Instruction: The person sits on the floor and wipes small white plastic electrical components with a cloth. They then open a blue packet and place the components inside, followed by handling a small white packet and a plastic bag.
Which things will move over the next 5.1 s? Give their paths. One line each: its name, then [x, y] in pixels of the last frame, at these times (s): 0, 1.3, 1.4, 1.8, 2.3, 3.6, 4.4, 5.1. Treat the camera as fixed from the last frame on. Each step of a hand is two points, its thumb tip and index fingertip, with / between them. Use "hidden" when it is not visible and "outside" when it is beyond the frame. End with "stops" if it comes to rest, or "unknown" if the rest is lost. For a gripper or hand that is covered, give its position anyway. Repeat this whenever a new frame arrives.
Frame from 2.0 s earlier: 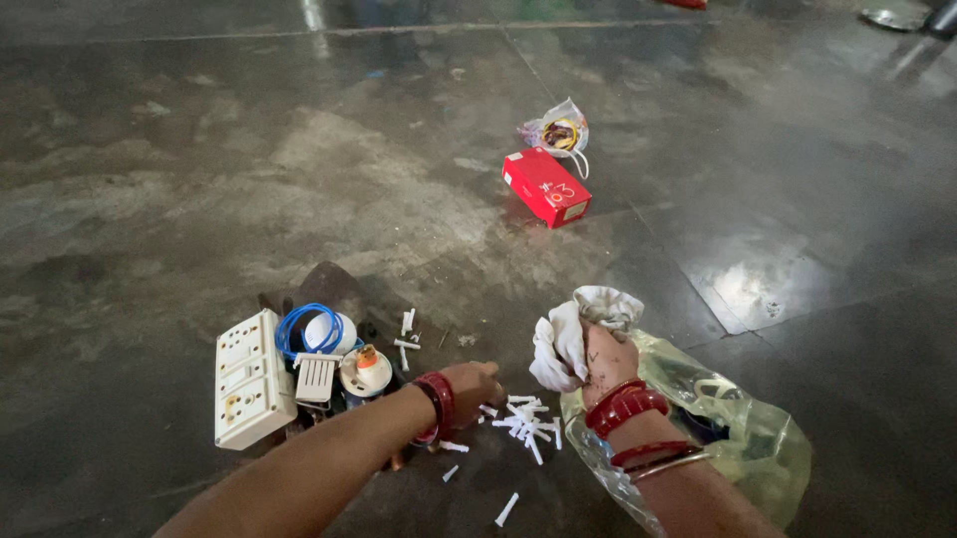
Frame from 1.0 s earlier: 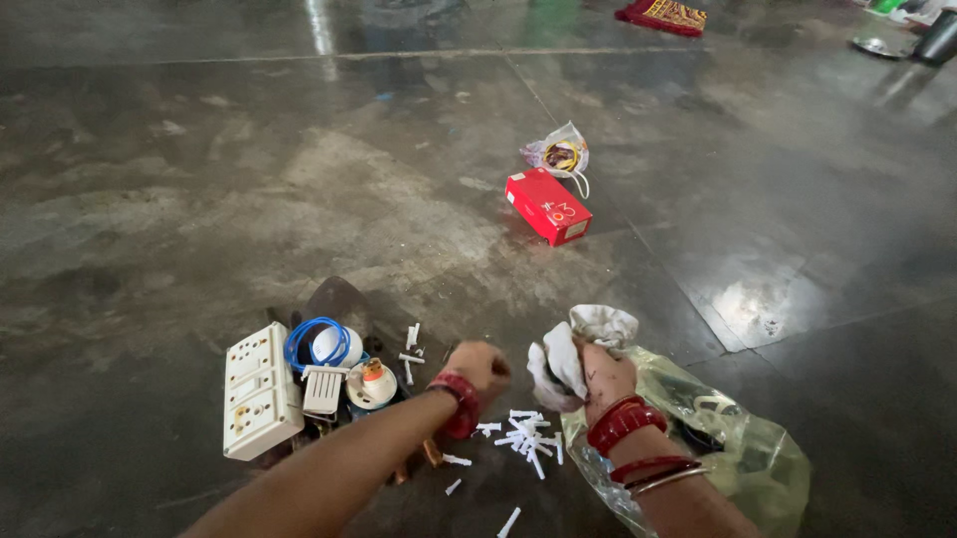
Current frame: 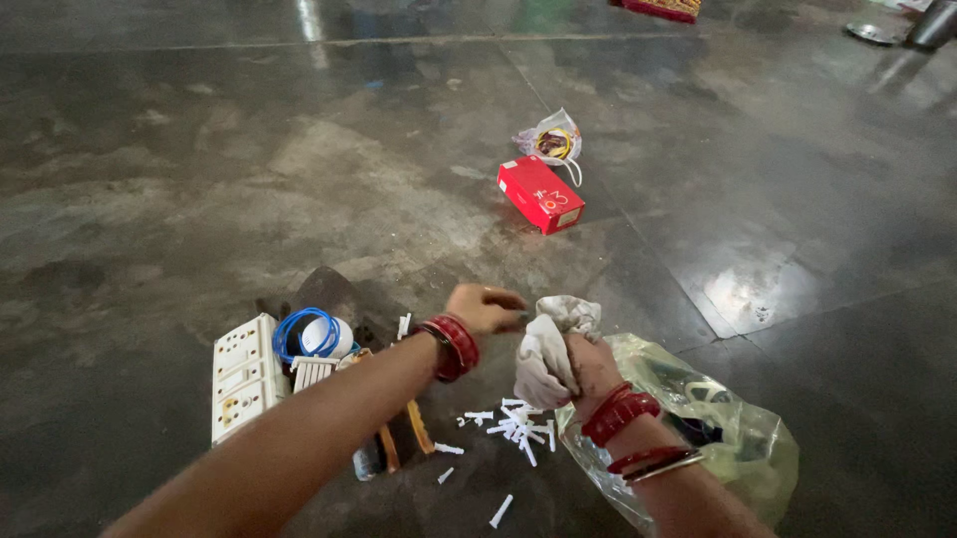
stained white cloth: [552, 347] [584, 342] [581, 338] [556, 349] [569, 359] [594, 339] [592, 342] [601, 352]
left hand: [516, 316]/[520, 308] [493, 379]/[501, 375] [501, 347]/[507, 336] [536, 328]/[545, 316] [536, 335]/[545, 322] [504, 390]/[508, 390] [561, 351]/[563, 339] [430, 343]/[430, 335]
right hand: [564, 336]/[551, 336] [588, 328]/[575, 333] [587, 327]/[576, 326] [557, 333]/[554, 331] [581, 330]/[554, 330] [611, 327]/[595, 327] [597, 331]/[586, 328] [619, 341]/[601, 341]

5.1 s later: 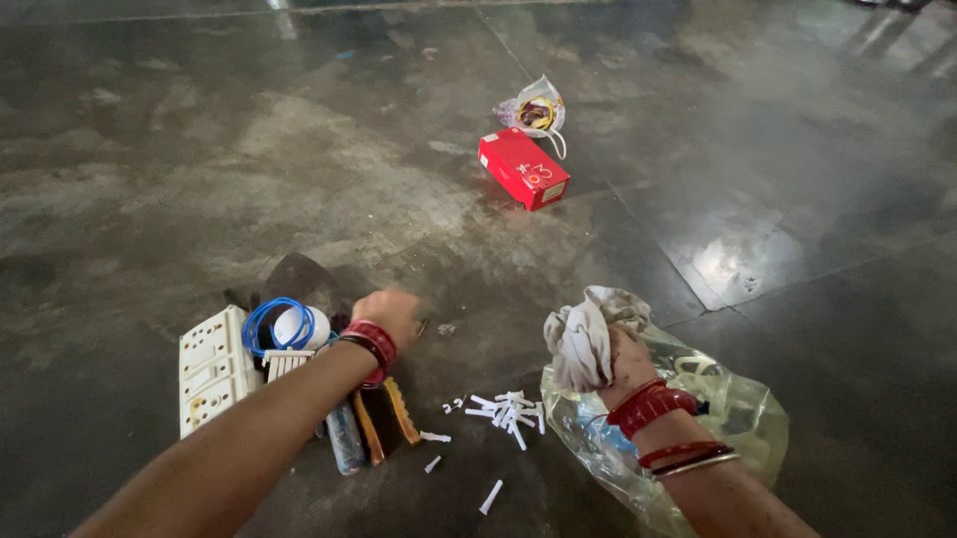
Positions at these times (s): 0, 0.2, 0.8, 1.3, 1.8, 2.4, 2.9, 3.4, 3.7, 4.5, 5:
stained white cloth: [588, 332] [586, 330] [574, 326] [562, 324] [563, 319] [562, 338] [566, 333] [562, 328] [566, 330] [550, 343] [574, 350]
white plastic wall plug: hidden hidden [513, 340] [531, 296] [535, 288] hidden hidden hidden hidden hidden hidden
white plastic wall plug: hidden hidden [463, 388] [463, 388] [463, 388] [463, 388] [465, 390] [489, 356] hidden hidden hidden
left hand: [411, 330]/[411, 321] [467, 382]/[480, 377] [505, 326]/[513, 314] [521, 298]/[535, 282] [525, 288]/[533, 277] [406, 324]/[410, 313] [450, 379]/[461, 376] [475, 360]/[474, 358] [541, 345]/[543, 334] [501, 334]/[508, 324] [447, 338]/[459, 335]
right hand: [605, 320]/[587, 321] [593, 322]/[576, 320] [572, 318]/[565, 319] [587, 305]/[557, 303] [581, 308]/[560, 305] [580, 324]/[567, 331] [562, 335]/[544, 337] [566, 317]/[555, 318] [556, 326]/[549, 336] [553, 340]/[550, 338] [588, 334]/[579, 331]

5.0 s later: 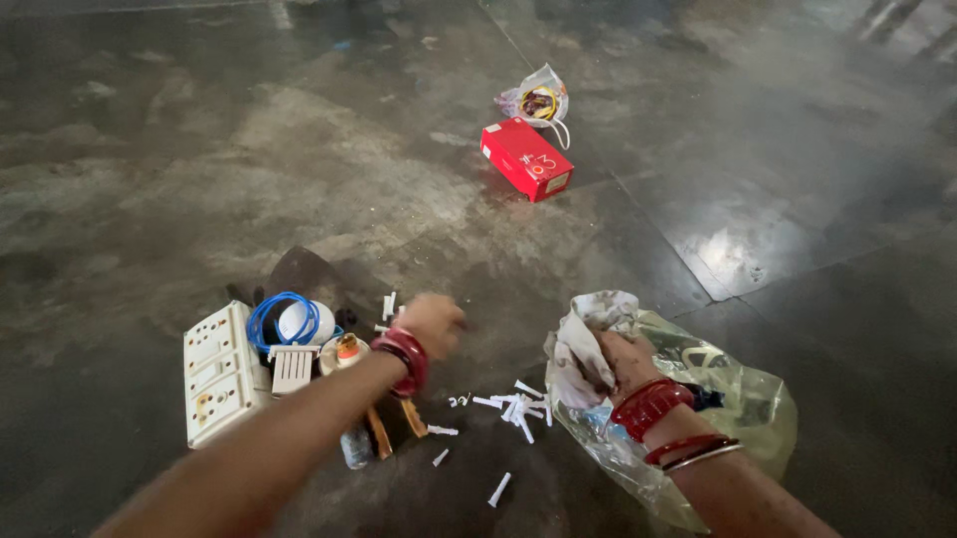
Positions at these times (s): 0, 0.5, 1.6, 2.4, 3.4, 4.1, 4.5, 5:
stained white cloth: [582, 344] [574, 338] [556, 290] [546, 320] [559, 303] [547, 313] [542, 318] [552, 322]
white plastic wall plug: hidden hidden hidden hidden [504, 317] [471, 315] [453, 313] hidden
left hand: [454, 333]/[466, 330] [512, 370]/[516, 359] [519, 300]/[521, 309] [402, 325]/[401, 317] [500, 320]/[507, 317] [508, 304]/[518, 292] [442, 305]/[442, 297] [460, 395]/[475, 390]
right hand: [596, 328]/[586, 325] [582, 328]/[571, 333] [544, 287]/[554, 286] [556, 297]/[544, 302] [564, 292]/[570, 301] [529, 310]/[523, 325] [539, 321]/[548, 330] [540, 308]/[546, 339]

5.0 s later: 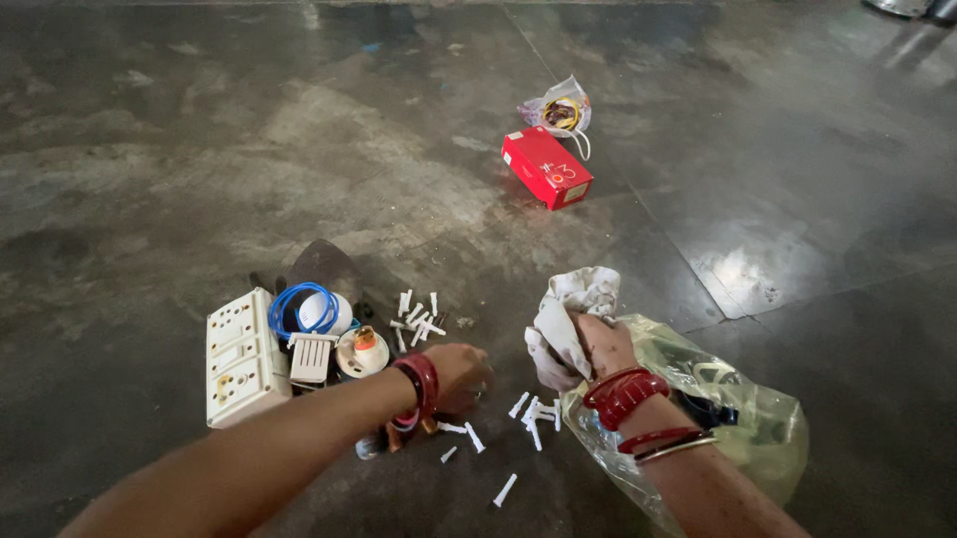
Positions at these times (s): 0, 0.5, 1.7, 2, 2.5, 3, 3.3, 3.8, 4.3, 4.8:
stained white cloth: [568, 321] [569, 317] [583, 322] [582, 322] [587, 327] [564, 331] [584, 346] [557, 339] [575, 320] [586, 320]
white plastic wall plug: [519, 405] [519, 405] [519, 405] [519, 405] [523, 402] [496, 370] [480, 352] [456, 324] hidden hidden
left hand: [470, 392]/[485, 388] [466, 395]/[473, 394] [424, 306]/[420, 307] [427, 320]/[429, 315] [520, 411]/[515, 401] [541, 332]/[539, 320] [548, 343]/[554, 328] [450, 308]/[454, 301] [522, 386]/[520, 386] [528, 404]/[528, 394]
right hand: [556, 307]/[561, 338] [575, 310]/[567, 316] [579, 309]/[575, 330] [580, 317]/[565, 322] [603, 312]/[590, 312] [565, 326]/[556, 328] [606, 315]/[581, 322] [562, 329]/[554, 334] [579, 306]/[572, 311] [601, 309]/[585, 307]

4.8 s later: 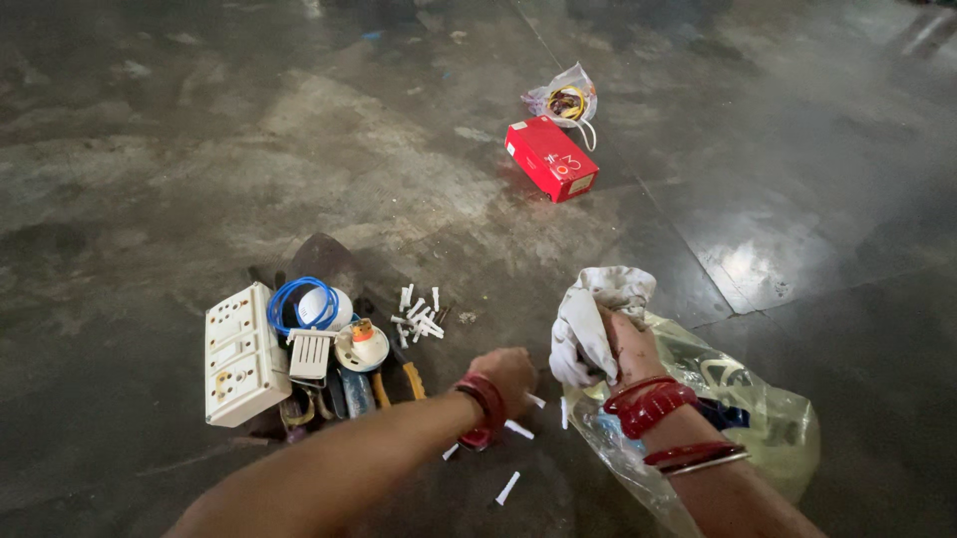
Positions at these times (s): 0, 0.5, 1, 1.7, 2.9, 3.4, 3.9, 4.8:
stained white cloth: [592, 320] [583, 314] [626, 321] [607, 313] [592, 323] [597, 319] [591, 332] [617, 328]
white plastic wall plug: [535, 400] hidden hidden [510, 382] [519, 379] [524, 330] [514, 325] [495, 315]
left hand: [532, 404]/[533, 394] [532, 315]/[539, 309] [588, 325]/[596, 311] [565, 296]/[587, 275] [509, 380]/[506, 372] [524, 324]/[527, 328] [567, 341]/[573, 324] [487, 313]/[490, 303]
right hand: [607, 309]/[591, 307] [577, 303]/[564, 312] [628, 299]/[609, 300] [633, 288]/[600, 280] [622, 310]/[596, 307] [592, 323]/[575, 320] [597, 316]/[582, 322] [612, 316]/[607, 324]

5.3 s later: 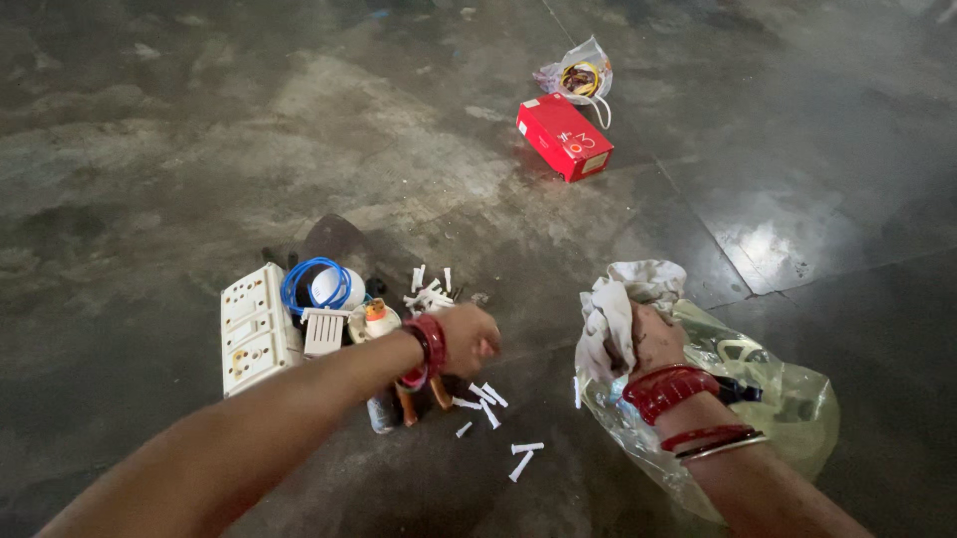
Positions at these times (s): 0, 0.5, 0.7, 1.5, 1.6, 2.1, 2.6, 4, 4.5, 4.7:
stained white cloth: [619, 314] [619, 313] [616, 313] [603, 306] [603, 308] [604, 287] [626, 304] [612, 306] [623, 296] [620, 297]
left hand: [476, 356]/[496, 353] [471, 395]/[485, 387] [476, 381]/[480, 374] [576, 324]/[580, 319] [572, 321]/[571, 322] [570, 289]/[585, 276] [593, 294]/[599, 289] [439, 343]/[454, 343] [556, 380]/[561, 380] [570, 389]/[583, 392]
right hand: [610, 309]/[587, 314] [627, 288]/[602, 299] [615, 288]/[602, 297] [599, 304]/[595, 307] [597, 309]/[603, 316] [604, 297]/[605, 280] [648, 282]/[632, 286] [616, 300]/[620, 306] [627, 280]/[622, 287] [626, 280]/[618, 284]

